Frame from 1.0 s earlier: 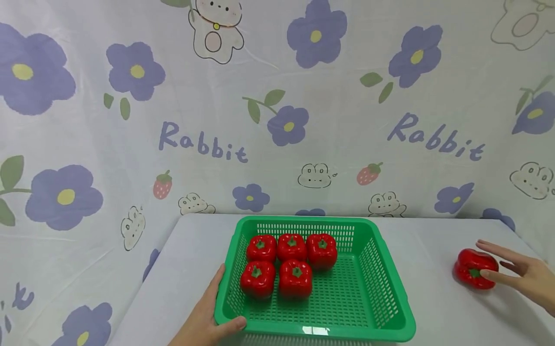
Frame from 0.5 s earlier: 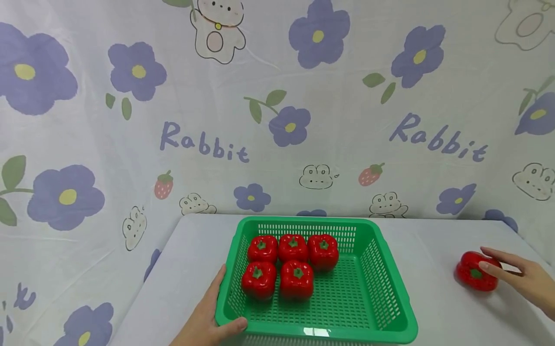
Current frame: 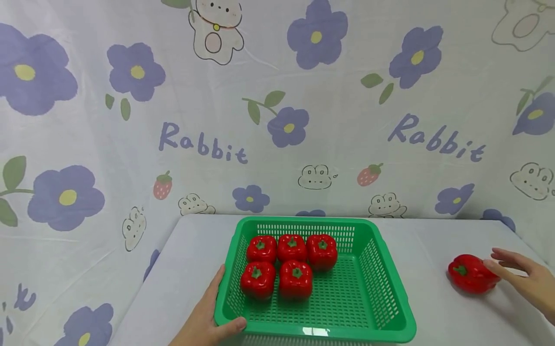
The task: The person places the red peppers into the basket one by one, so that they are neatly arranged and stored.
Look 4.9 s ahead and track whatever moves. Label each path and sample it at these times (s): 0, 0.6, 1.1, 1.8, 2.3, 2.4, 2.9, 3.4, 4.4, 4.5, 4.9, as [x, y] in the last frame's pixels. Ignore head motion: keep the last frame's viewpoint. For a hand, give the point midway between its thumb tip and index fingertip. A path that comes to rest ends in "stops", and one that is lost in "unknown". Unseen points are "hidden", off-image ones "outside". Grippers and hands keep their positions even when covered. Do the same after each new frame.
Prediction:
red bell pepper: [473, 274] [473, 274] [472, 274] [464, 268] [446, 268] [443, 270] [436, 267] [426, 263] [355, 273] [355, 274] [349, 278]
right hand: [475, 247] [457, 253] [458, 253] [452, 247] [437, 249] [433, 249] [428, 247] [422, 246] [359, 252] [358, 252] [351, 255]

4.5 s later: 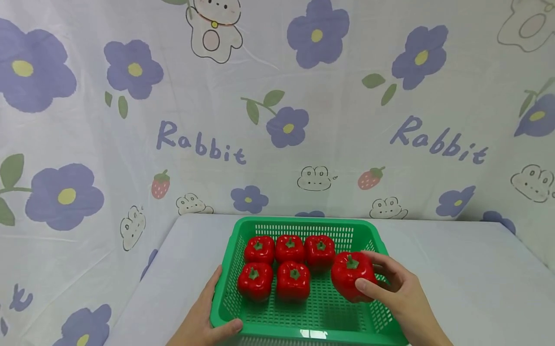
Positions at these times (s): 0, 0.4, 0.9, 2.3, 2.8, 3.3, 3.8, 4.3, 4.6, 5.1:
red bell pepper: [353, 276] [347, 281] [339, 285] [327, 285] stops
right hand: [357, 254] [349, 257] [342, 263] [330, 270] [331, 268] [330, 268] [330, 265] [341, 260] [351, 262] [371, 265]

